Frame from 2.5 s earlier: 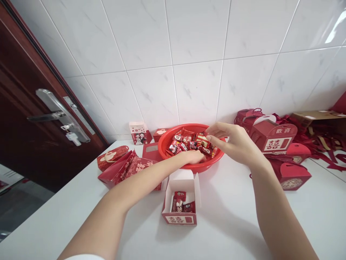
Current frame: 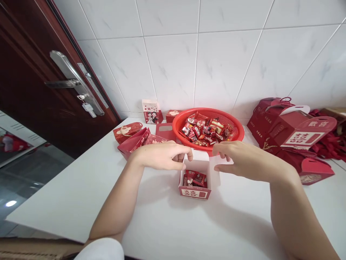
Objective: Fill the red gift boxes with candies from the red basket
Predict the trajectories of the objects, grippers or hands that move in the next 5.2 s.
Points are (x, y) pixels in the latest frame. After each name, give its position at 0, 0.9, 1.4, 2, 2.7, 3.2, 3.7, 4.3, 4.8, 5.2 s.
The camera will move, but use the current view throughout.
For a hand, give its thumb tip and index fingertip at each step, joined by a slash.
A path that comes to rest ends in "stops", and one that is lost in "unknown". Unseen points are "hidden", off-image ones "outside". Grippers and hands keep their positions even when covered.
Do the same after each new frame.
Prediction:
small red gift box with white label: (195, 179) (199, 187) (216, 199) (226, 187) outside (325, 140) (323, 150) stops
red floral gift pouch with white flap: (155, 142) (155, 142) (155, 142) (155, 142) (155, 142) (155, 142) (155, 142) (160, 163) (194, 174) (197, 178)
left hand: (186, 167)/(189, 165) (195, 183)/(187, 166) (212, 194)/(212, 175) (234, 185)/(229, 178) (198, 148)/(196, 136) (172, 130)/(170, 124) (164, 136)/(163, 128) (164, 157)/(160, 153) (186, 156)/(179, 149) (198, 162)/(194, 162)
right hand: (216, 166)/(218, 163) (208, 197)/(207, 189) (233, 193)/(231, 187) (218, 191)/(225, 169) outside (309, 135)/(314, 139) outside (196, 168)/(198, 167) (212, 154)/(215, 164) (212, 160)/(224, 172)

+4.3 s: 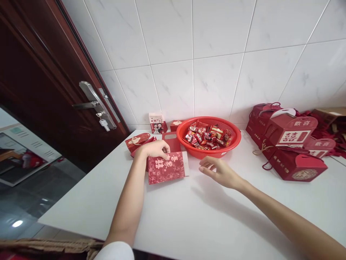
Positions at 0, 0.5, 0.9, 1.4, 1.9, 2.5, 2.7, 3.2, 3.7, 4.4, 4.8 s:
red floral gift pouch with white flap: (167, 167) (197, 172) (201, 178) (198, 176) stops
left hand: (171, 161)/(167, 158) (190, 155)/(183, 151) (200, 160)/(196, 161) (195, 138)/(197, 139) (204, 155)/(212, 143) (206, 137)/(206, 138) (212, 130)/(212, 131) (209, 131)/(215, 122) (206, 150)/(208, 147) (208, 147)/(209, 146) (213, 132)/(212, 126)
right hand: (199, 167)/(201, 167) (209, 151)/(214, 161) (211, 157)/(222, 169) (221, 127)/(221, 135) (221, 124)/(220, 125) (218, 126)/(218, 127) (214, 128)/(215, 127) (210, 133)/(212, 129) (216, 131)/(217, 125) (218, 125)/(218, 124) (219, 122)/(219, 124)

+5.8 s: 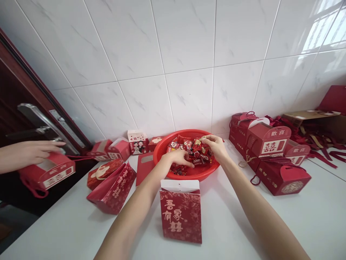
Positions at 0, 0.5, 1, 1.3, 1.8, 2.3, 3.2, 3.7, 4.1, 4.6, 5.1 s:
red floral gift pouch with white flap: (181, 212) (181, 212) (181, 212) (181, 212) (181, 212) (181, 212) (181, 212) (190, 216) (189, 193) (190, 190) (188, 193)
handful of red and gold wrapped candies: (202, 144) (201, 144) (202, 145) (200, 145) (198, 146) (199, 144) (194, 146) (192, 170) (196, 176) (193, 173) (184, 181)
left hand: (194, 168)/(187, 163) (180, 178)/(181, 175) (179, 178)/(182, 172) (183, 169)/(186, 165) (191, 149)/(194, 144) (189, 146)/(191, 138) (173, 151)/(173, 139) (184, 189)/(188, 189) (187, 199)/(191, 184) (190, 196)/(195, 175) (190, 197)/(195, 175)
right hand: (201, 139)/(202, 141) (200, 140)/(202, 141) (201, 140)/(201, 141) (200, 140)/(201, 141) (200, 139)/(202, 140) (200, 138)/(202, 139) (193, 142)/(197, 142) (195, 174)/(196, 167) (203, 181)/(200, 175) (194, 173)/(192, 174) (186, 177)/(184, 177)

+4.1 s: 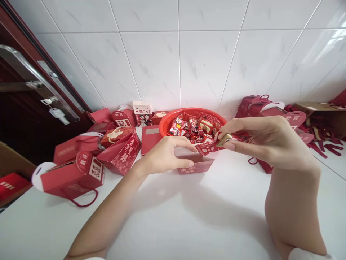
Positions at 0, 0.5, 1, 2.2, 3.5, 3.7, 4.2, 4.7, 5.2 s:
red floral gift pouch with white flap: (196, 162) (197, 159) (195, 161) (196, 162) hidden outside outside stops
red floral gift pouch with white flap: (120, 153) (120, 153) (120, 153) (120, 153) (120, 153) (120, 153) (120, 153) (145, 162) (182, 175)
handful of red and gold wrapped candies: (215, 142) (207, 142) (197, 148) hidden hidden hidden hidden hidden hidden
left hand: (195, 165)/(199, 154) (197, 163)/(202, 147) (198, 165)/(203, 147) (196, 157)/(205, 143) (167, 123)/(168, 119) (151, 116)/(151, 111) (130, 121)/(130, 117) unknown
right hand: (225, 146)/(219, 143) (209, 142)/(205, 143) (200, 145)/(196, 146) (214, 153)/(208, 134) outside outside outside (237, 118)/(236, 118) (190, 138)/(197, 151)

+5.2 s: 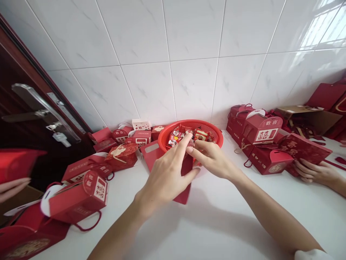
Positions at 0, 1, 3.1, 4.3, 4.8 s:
red floral gift pouch with white flap: (182, 182) (193, 179) stops
left hand: (196, 166)/(195, 134) (193, 161)/(194, 167) unknown
right hand: (186, 149)/(193, 160) (206, 169)/(206, 169) (202, 132)/(200, 132) (204, 138)/(201, 135) (207, 128)/(207, 126)

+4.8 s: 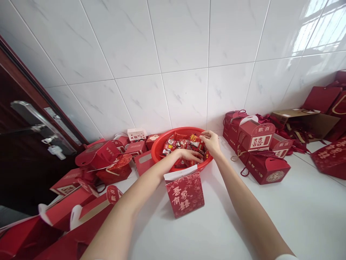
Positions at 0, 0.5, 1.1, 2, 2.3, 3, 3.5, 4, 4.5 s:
handful of red wrapped candies: (201, 140) (200, 140) (194, 142) (198, 141) (198, 141) (195, 140) (196, 139) (196, 139) (190, 145)
left hand: (201, 165)/(203, 162) (197, 167)/(198, 167) (194, 147)/(193, 143) unknown
right hand: (201, 136)/(201, 134) (199, 138)/(197, 137) (194, 135)/(194, 138) (197, 140)/(195, 138) (197, 140)/(196, 140) (194, 139)/(197, 140) (195, 138)/(197, 138) (196, 137)/(198, 136) (190, 146)/(190, 145)

